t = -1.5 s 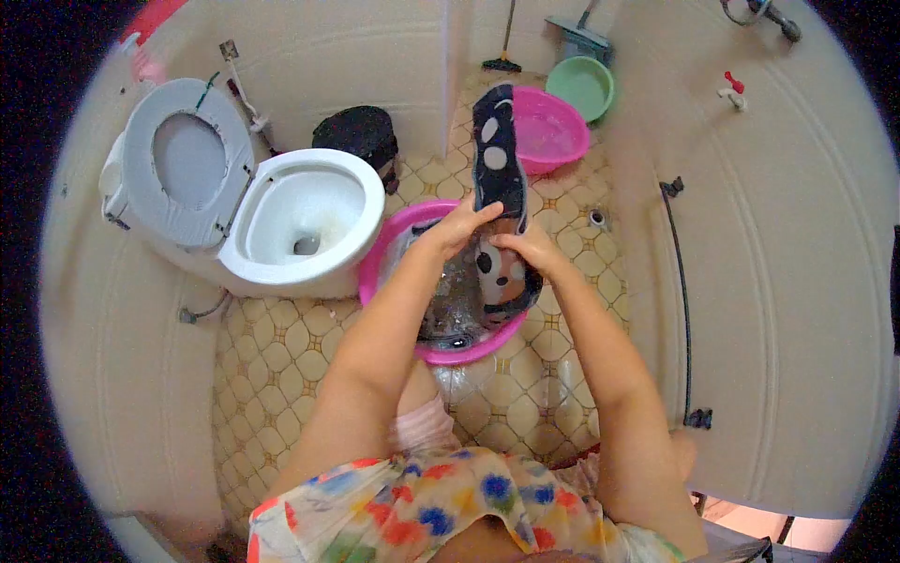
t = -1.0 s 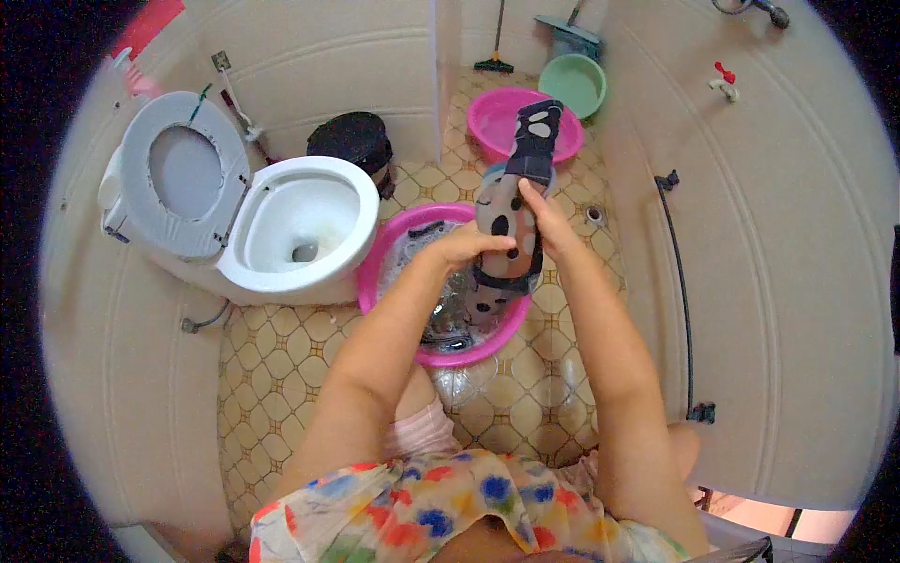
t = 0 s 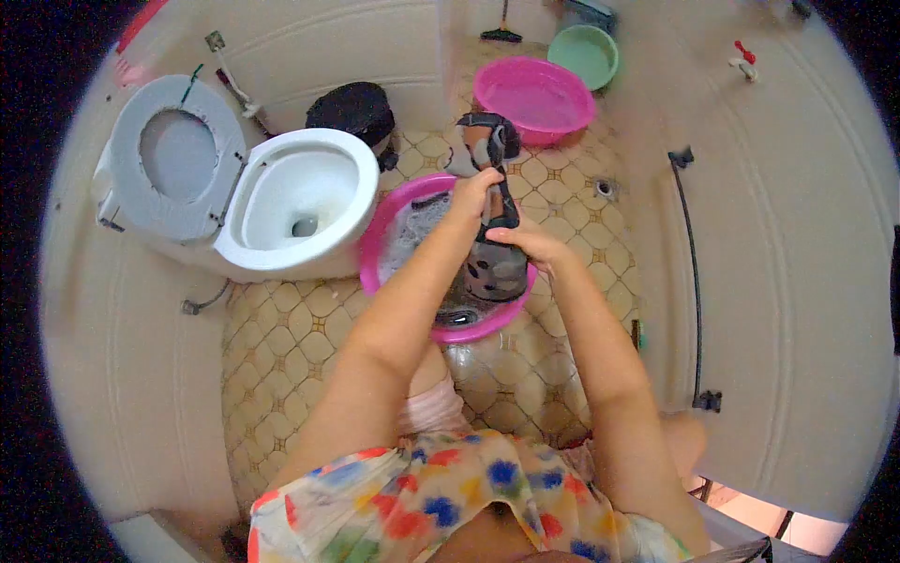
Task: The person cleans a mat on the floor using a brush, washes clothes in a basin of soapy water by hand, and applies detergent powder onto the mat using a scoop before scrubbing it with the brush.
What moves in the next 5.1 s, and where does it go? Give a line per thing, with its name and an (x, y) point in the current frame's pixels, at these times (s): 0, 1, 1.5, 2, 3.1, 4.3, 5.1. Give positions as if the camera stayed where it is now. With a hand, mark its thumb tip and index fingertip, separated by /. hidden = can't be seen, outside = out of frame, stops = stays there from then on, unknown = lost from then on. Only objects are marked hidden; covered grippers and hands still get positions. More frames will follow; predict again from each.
dark cartoon-print mat with brown and grey animals: (494, 208) (485, 200) (521, 184) (534, 189) (520, 190) stops
left hand: (497, 176)/(499, 178) (503, 178)/(499, 180) (527, 208)/(523, 184) (553, 213)/(555, 193) (548, 194)/(542, 182) (541, 182)/(535, 178) (542, 196)/(539, 183)
right hand: (489, 233)/(486, 205) (490, 237)/(501, 215) (519, 178)/(537, 159) (550, 167)/(547, 159) (509, 236)/(509, 229) (502, 247)/(500, 243) (506, 265)/(504, 246)

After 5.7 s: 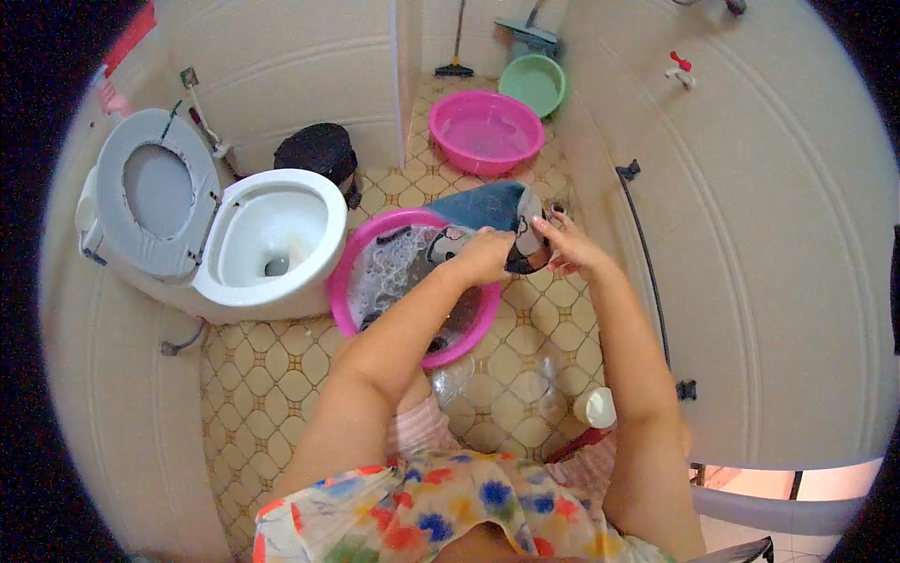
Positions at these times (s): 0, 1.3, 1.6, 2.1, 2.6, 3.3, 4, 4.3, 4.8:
dark cartoon-print mat with brown and grey animals: (499, 222) (530, 244) (518, 239) (498, 169) (467, 133) (462, 160) stops
navy and blue cartoon mat with paw prints: (436, 341) (436, 341) (436, 341) (436, 341) (436, 341) (436, 341) (409, 332) (420, 311) (435, 293)
left hand: (515, 277)/(518, 246) (488, 282)/(484, 237) (488, 263)/(481, 222) (479, 206)/(454, 188) (430, 211)/(414, 206) (407, 302)/(401, 276) (386, 330)/(382, 325) (393, 302)/(390, 298) (400, 267)/(402, 265)
right hand: (533, 220)/(554, 216) (560, 291)/(540, 291) (549, 274)/(529, 277) (544, 177)/(523, 186) (498, 122)/(502, 126) (465, 214)/(462, 213) (444, 298)/(444, 296) (432, 302)/(439, 294) (434, 289)/(455, 283)

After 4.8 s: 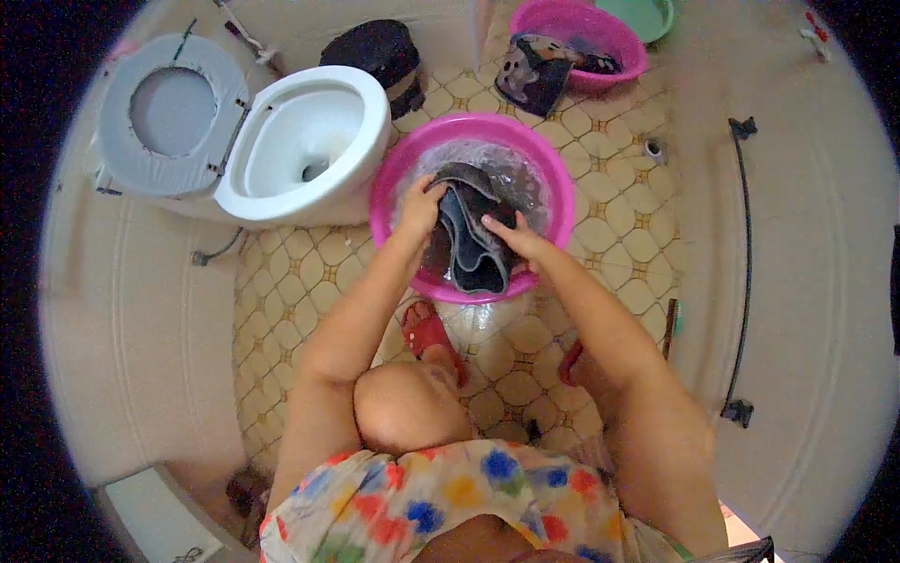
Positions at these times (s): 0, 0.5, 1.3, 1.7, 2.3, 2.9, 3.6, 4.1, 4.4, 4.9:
navy and blue cartoon mat with paw prints: (474, 229) (490, 184) (500, 188) (542, 173) (672, 200) (668, 210) (632, 248) (640, 296) (641, 293) (630, 264)
left hand: (445, 183)/(450, 180) (433, 114)/(438, 105) (413, 190)/(419, 185) (446, 190)/(441, 176) (580, 167)/(572, 143) (632, 268)/(619, 247) (623, 317)/(620, 301) (616, 318)/(618, 291) (607, 306)/(606, 282) (579, 290)/(582, 275)
right hand: (484, 216)/(517, 210) (531, 183)/(516, 192) (547, 153)/(552, 120) (597, 126)/(599, 97) (734, 173)/(743, 150) (701, 208)/(697, 197) (680, 262)/(680, 254) (707, 341)/(704, 312) (701, 316)/(702, 287) (677, 270)/(687, 258)

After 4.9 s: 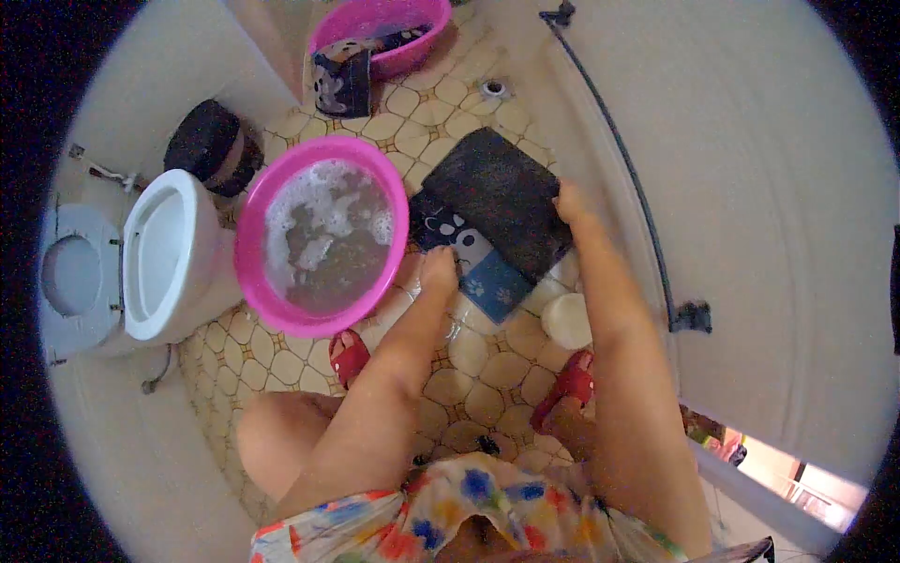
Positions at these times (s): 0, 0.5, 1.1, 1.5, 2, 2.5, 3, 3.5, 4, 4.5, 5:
navy and blue cartoon mat with paw prints: (492, 218) (488, 224) (480, 229) (479, 230) (476, 212) (474, 211) (473, 193) (485, 207) stops
left hand: (454, 267)/(452, 251) (454, 285)/(453, 255) (479, 313)/(478, 290) (468, 287)/(467, 264) (465, 287)/(464, 265) (461, 288)/(463, 266) (462, 287)/(463, 264) (470, 297)/(464, 273) (527, 322)/(531, 299) (548, 344)/(565, 322) (555, 338)/(561, 315)
right hand: (551, 200)/(558, 182) (524, 182)/(532, 165) (511, 219)/(507, 190) (506, 200)/(506, 194) (501, 179)/(501, 165) (505, 238)/(498, 226) (511, 106)/(523, 98) (541, 205)/(537, 183) (585, 315)/(582, 308) (591, 320)/(586, 312) (580, 323)/(581, 324)

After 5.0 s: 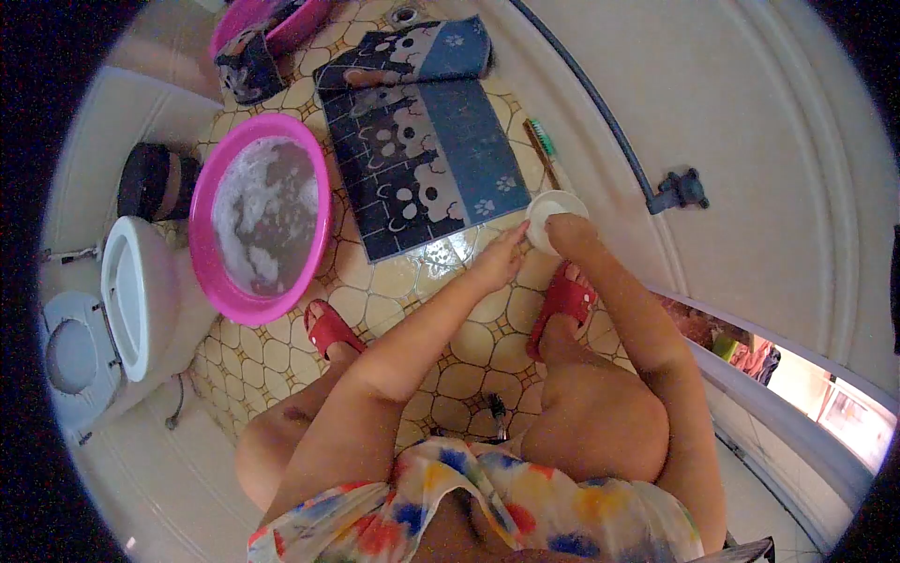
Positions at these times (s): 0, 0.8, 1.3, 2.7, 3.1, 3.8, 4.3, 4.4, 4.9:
white plastic scoop: (553, 222) (457, 183) (371, 204) (523, 167) (526, 173) (472, 167) (393, 133) (378, 127) (361, 111)
left hand: (525, 251)/(526, 223) (421, 266)/(406, 244) (424, 263)/(410, 244) (421, 253)/(413, 243) (425, 256)/(412, 243) (421, 257)/(415, 247) (421, 263)/(418, 260) stops
right hand: (553, 228)/(556, 229) (486, 177)/(495, 184) (391, 198)/(397, 198) (540, 151)/(550, 158) (544, 156)/(553, 161) (487, 145)/(500, 149) (403, 121)/(416, 118) (393, 115)/(401, 116) (381, 98)/(389, 102)

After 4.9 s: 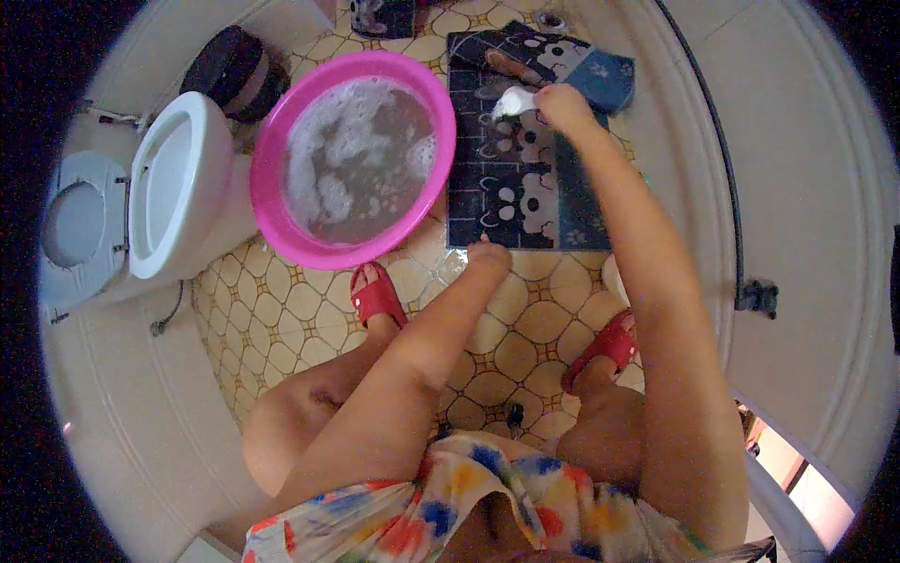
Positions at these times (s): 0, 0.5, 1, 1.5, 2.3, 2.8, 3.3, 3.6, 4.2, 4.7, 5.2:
white plastic scoop: (516, 101) (606, 108) (633, 156) (512, 143) (570, 155) (631, 223) (632, 278) (628, 284) hidden hidden hidden
wooden scrub brush with green bristles: (644, 196) (644, 196) (644, 196) (644, 196) (644, 196) (644, 196) (644, 196) (644, 196) (641, 189) (568, 152) (505, 170)
left hand: (499, 262)/(495, 257) (502, 259)/(492, 255) (508, 256)/(497, 257) (504, 259)/(495, 256) (502, 268)/(497, 262) (500, 268)/(494, 264) (501, 268)/(495, 262) (500, 258)/(495, 246) (485, 247)/(480, 210) (480, 252)/(477, 226) (474, 270)/(475, 249)
right hand: (540, 99)/(542, 105) (621, 113)/(627, 117) (649, 156)/(650, 161) (532, 140)/(536, 139) (586, 152)/(591, 155) (651, 217)/(654, 224) (651, 276)/(659, 277) (634, 238)/(636, 235) (636, 209)/(636, 218) (571, 170)/(577, 157) (517, 190)/(514, 168)

